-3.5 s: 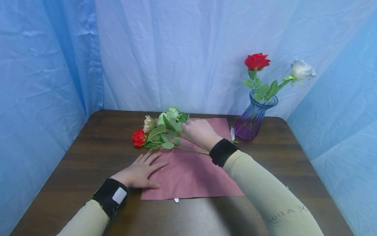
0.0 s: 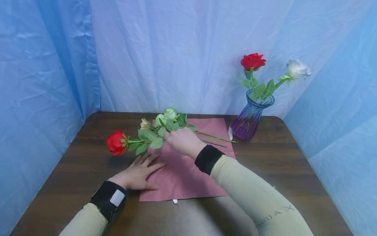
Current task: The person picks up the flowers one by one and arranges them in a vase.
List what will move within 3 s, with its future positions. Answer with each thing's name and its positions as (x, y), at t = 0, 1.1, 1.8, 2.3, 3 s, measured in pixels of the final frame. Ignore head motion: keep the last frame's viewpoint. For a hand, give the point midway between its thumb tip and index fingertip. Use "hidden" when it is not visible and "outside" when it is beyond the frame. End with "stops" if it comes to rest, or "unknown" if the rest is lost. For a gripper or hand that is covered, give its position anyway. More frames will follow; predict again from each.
red rose with leafy stem: (153, 140) (175, 119) (180, 114) (194, 104) (205, 86)
right hand: (170, 138) (198, 114) (203, 109) (218, 104) (227, 95)

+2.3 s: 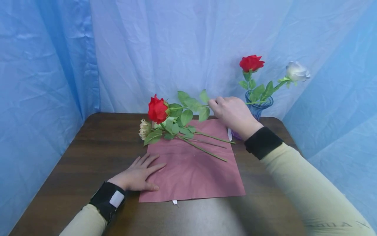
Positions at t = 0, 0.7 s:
red rose with leafy stem: (193, 106) (204, 88)
right hand: (217, 105) (226, 97)

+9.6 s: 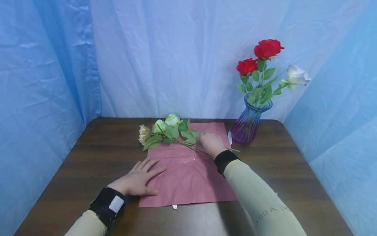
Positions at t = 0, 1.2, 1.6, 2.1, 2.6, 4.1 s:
large pale green rose: (191, 134) (186, 132) (185, 133) (183, 128) (187, 120) (222, 92)
right hand: (199, 141) (201, 134) (202, 128) (202, 120) (208, 110) (238, 94)

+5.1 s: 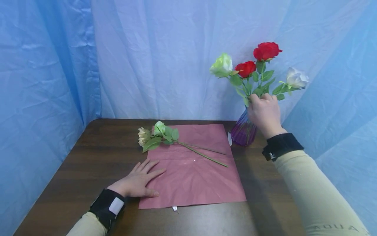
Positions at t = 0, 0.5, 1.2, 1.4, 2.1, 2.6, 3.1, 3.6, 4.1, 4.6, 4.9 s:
large pale green rose: (243, 87) (242, 90) (245, 91) (244, 92) (246, 93) stops
right hand: (251, 102) (247, 99) (248, 102) (247, 100) (249, 103) (247, 91) (228, 103) (217, 118) (207, 137) (202, 148) (201, 150)

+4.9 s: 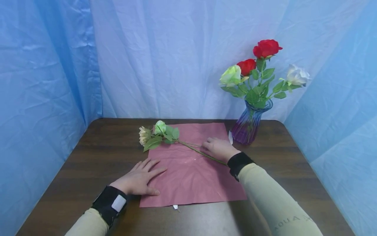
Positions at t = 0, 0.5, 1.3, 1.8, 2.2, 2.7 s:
right hand: (201, 149) (205, 151) (208, 153) (211, 156) (204, 155) (202, 153)

